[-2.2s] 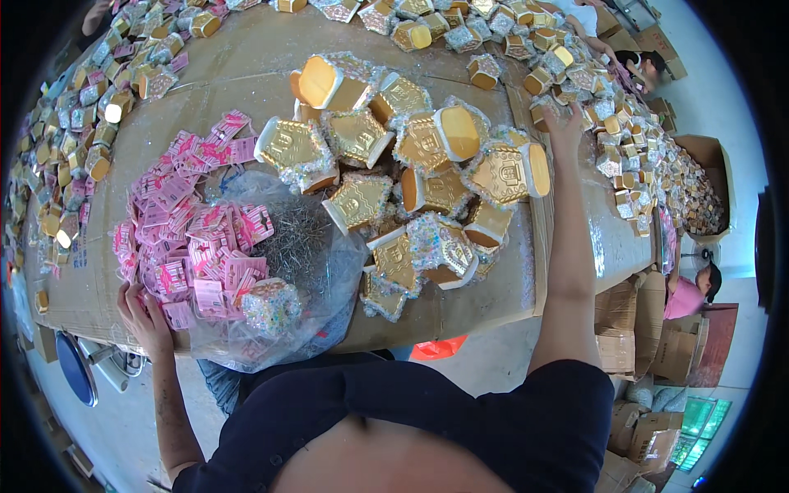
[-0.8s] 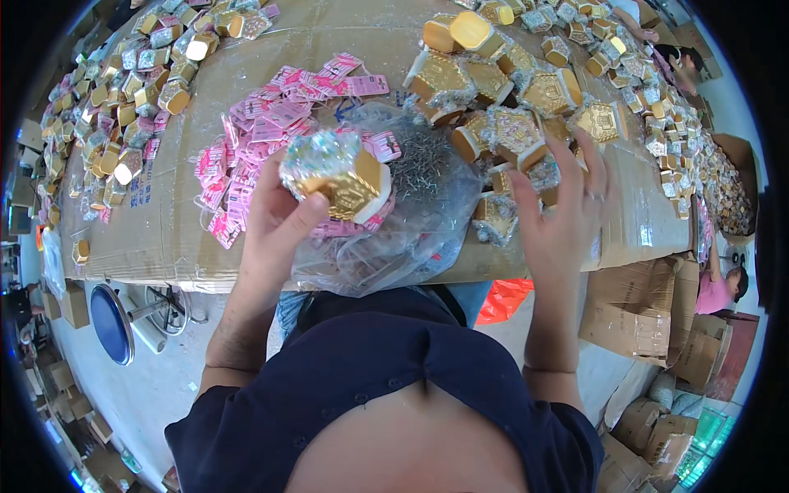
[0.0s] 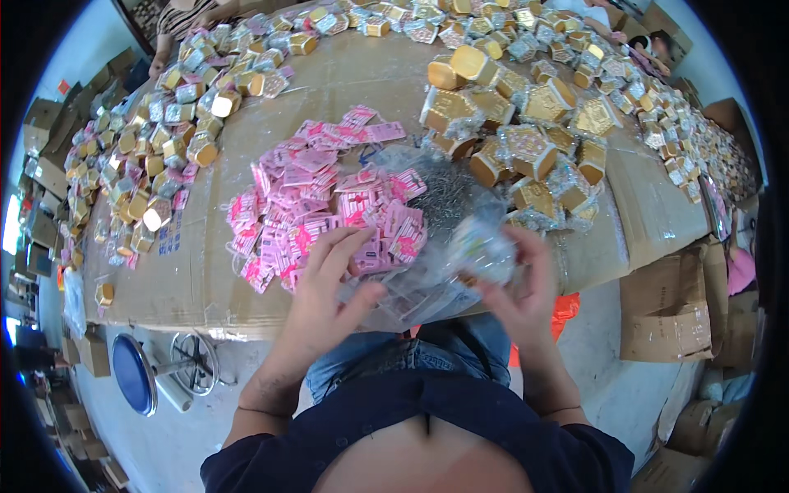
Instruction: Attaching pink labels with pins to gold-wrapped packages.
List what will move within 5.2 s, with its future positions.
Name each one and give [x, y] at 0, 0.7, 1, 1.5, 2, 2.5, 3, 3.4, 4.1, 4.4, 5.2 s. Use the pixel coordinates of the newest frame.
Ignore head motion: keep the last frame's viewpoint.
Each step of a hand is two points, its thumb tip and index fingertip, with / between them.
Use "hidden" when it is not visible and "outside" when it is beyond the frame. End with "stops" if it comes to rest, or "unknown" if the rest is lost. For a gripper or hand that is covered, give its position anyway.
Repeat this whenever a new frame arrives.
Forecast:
gold glitter-roofed house ornament: [482, 253] [571, 135] stops
pink label with string loop: hidden [381, 195] [399, 194] [406, 195] [384, 196] [370, 217] [377, 198] [385, 193] [386, 188] [388, 195] [376, 175]
thin metal pin: hidden hidden hidden hidden hidden hidden hidden hidden hidden [477, 182] [442, 194]
left hand: [385, 299]/[371, 237] [390, 223]/[389, 200] [384, 200]/[382, 183] [394, 204]/[394, 180] [365, 191]/[381, 178] [397, 222]/[396, 210] [359, 170]/[380, 172] [370, 185]/[393, 171] [375, 184]/[393, 171] [376, 189]/[394, 178] [402, 221]/[409, 190]
right hand: [477, 282]/[507, 231] [578, 163]/[597, 126] [525, 214]/[529, 198] [418, 208]/[418, 187] [426, 209]/[429, 198] [419, 230]/[421, 222] [455, 196]/[455, 186] [467, 181]/[468, 176] [477, 188]/[478, 184] [494, 184]/[497, 179] [445, 191]/[450, 184]

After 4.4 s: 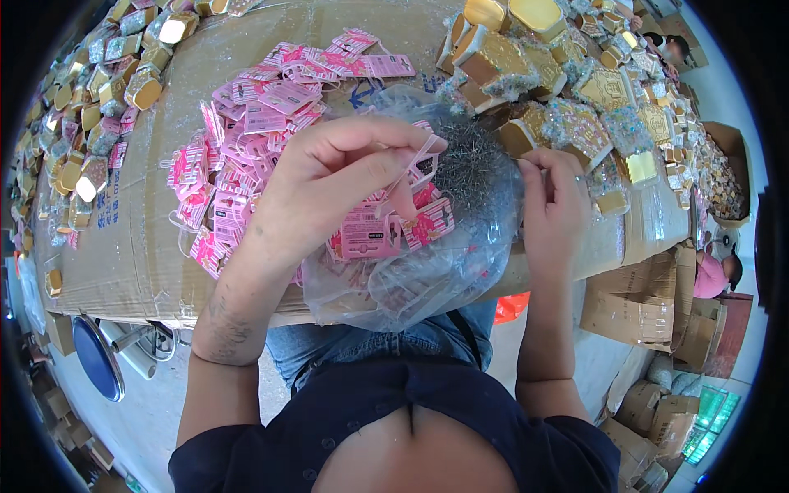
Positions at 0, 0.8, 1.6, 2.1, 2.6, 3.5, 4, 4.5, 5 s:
pink label with string loop: [417, 173] [401, 139] [429, 212] [439, 223] [451, 230] [462, 264] [414, 240] [424, 257] [437, 278]
thin metal pin: [513, 159] [493, 182] hidden hidden hidden hidden [442, 226] [462, 214] hidden
left hand: [400, 161]/[429, 147] [434, 214]/[452, 170] [407, 195]/[425, 177] unknown
right hand: [534, 167]/[539, 162] [501, 181]/[504, 169] [475, 184]/[457, 198] [466, 192]/[451, 206] [496, 206]/[483, 218] [504, 211]/[490, 230] [463, 228]/[466, 209] [459, 236]/[467, 195] [463, 216]/[476, 206]

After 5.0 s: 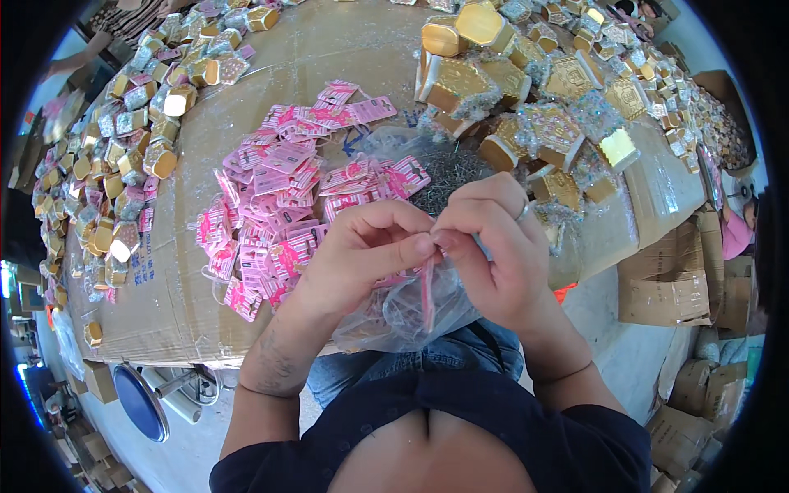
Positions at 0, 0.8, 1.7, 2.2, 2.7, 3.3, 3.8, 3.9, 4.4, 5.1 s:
gold glitter-roofed house ornament: [607, 131] [607, 131] [564, 186] [499, 226] [503, 225] [507, 215] [497, 223] [492, 227] [145, 70] hidden
pink label with string loop: [427, 293] [415, 294] [362, 254] [372, 265] [383, 275] [387, 264] [391, 252] [415, 235] hidden hidden
left hand: [425, 246]/[433, 236] [424, 245]/[420, 241] [408, 245]/[400, 241] [406, 262]/[416, 248] [407, 261]/[420, 247] [425, 256]/[428, 240] [438, 273]/[423, 224] [444, 275]/[429, 204] [158, 96]/[144, 100] [245, 161]/[233, 147]
right hand: [441, 236]/[446, 226] [575, 168]/[622, 135] [569, 211]/[619, 162] [494, 251]/[526, 186] [511, 243]/[534, 191] [544, 223]/[534, 201] [530, 237]/[526, 204] [526, 240]/[519, 199] [493, 263]/[512, 185] [534, 249]/[537, 224]

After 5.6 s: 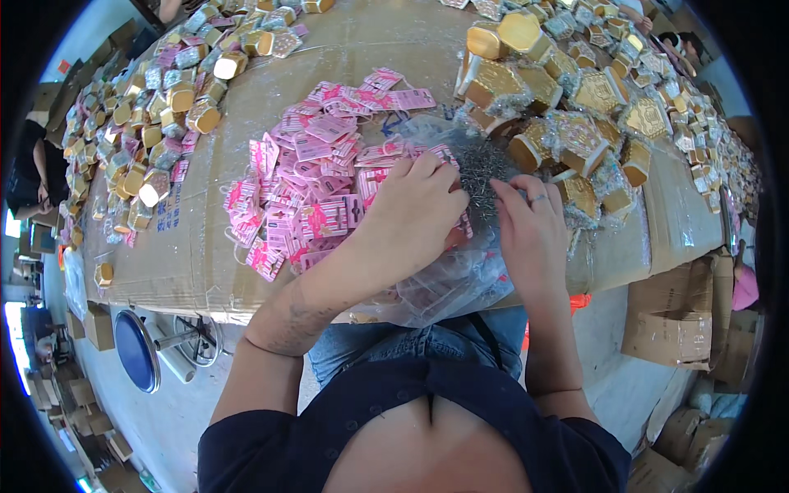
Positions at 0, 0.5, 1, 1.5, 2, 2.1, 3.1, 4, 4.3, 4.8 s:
pink label with string loop: hidden [445, 196] [423, 161] [443, 144] hidden hidden [436, 210] [459, 239] [445, 226] [390, 264]
thin metal pin: hidden hidden hidden hidden [549, 182] [549, 182] [495, 188] [480, 209] hidden hidden
left hand: [455, 229]/[455, 204] [447, 196]/[441, 190] [434, 147]/[431, 151] [440, 153]/[435, 128] [443, 160]/[443, 125] [445, 163]/[446, 125] [464, 208]/[484, 147] [447, 211]/[470, 202] [436, 202]/[447, 202] [393, 251]/[390, 252]
right hand: [501, 210]/[498, 187] [503, 197]/[508, 191] [522, 195]/[528, 193] [527, 198]/[531, 191] [562, 187]/[562, 180] [557, 186]/[559, 179] [514, 182]/[509, 187] [493, 203]/[485, 204] [462, 226]/[472, 219] [414, 274]/[426, 219]

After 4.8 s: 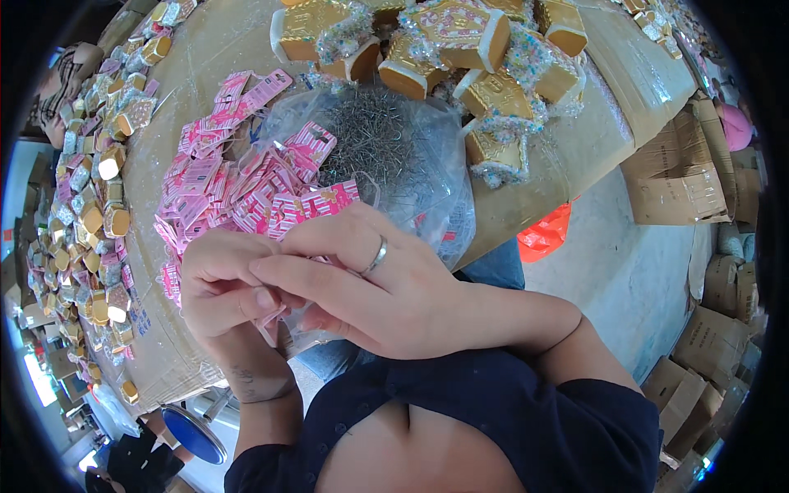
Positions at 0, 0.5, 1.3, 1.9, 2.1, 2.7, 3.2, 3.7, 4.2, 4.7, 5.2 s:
gold glitter-roofed house ornament: [459, 31] [459, 31] [459, 31] [459, 31] [459, 31] [487, 3] [426, 173] [416, 180] [414, 189] [392, 164] [409, 178]
pink label with string loop: [270, 323] [293, 350] [295, 250] [336, 324] [337, 324] [327, 259] [282, 266] [287, 266] hidden hidden hidden
left hand: [270, 305]/[276, 300] [311, 337]/[315, 325] [323, 226]/[317, 202] [325, 276]/[338, 260] [331, 278]/[343, 266] [307, 227]/[310, 219] [304, 251]/[291, 241] [315, 266]/[303, 250] [313, 278]/[306, 260] [313, 229]/[295, 217] [341, 250]/[321, 239]
right hand: [309, 313]/[263, 269] [323, 327]/[311, 307] [324, 208]/[312, 193] [345, 256]/[318, 253] [361, 233]/[339, 205] [493, 52]/outside [457, 197]/[432, 96] [452, 197]/[426, 105] [449, 206]/[427, 107] [441, 200]/[447, 68] [455, 206]/[449, 77]

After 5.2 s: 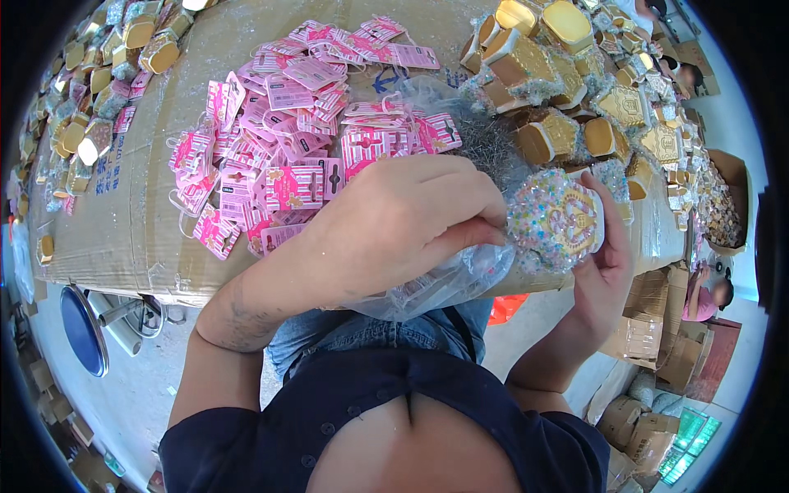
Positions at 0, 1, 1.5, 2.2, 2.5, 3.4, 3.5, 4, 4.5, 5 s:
gold glitter-roofed house ornament: [555, 221] outside outside stops
pink label with string loop: hidden [196, 16] [220, 22] stops
pink label with string loop: hidden [424, 194] [419, 193] [412, 191] [405, 163] [505, 173] [503, 166] [433, 193] [460, 275] hidden
thin metal pin: hidden hidden hidden hidden [524, 166] [529, 205] [531, 202] [512, 207] hidden hidden
left hand: [482, 237]/[488, 221] outside [430, 197]/[441, 178] [444, 148]/[445, 133] [403, 97]/[405, 112] [486, 221]/[489, 220] [480, 217]/[486, 215] [488, 202]/[485, 201] [479, 274]/[471, 270] [490, 231]/[491, 223]
right hand: [576, 254]/[588, 176] [535, 215]/[545, 184] [503, 191]/[513, 177] [510, 179]/[516, 176] [536, 173]/[540, 174] [532, 206]/[542, 209] [534, 203]/[544, 208] [517, 213]/[525, 213] [508, 250]/[497, 222] [499, 216]/[508, 220]

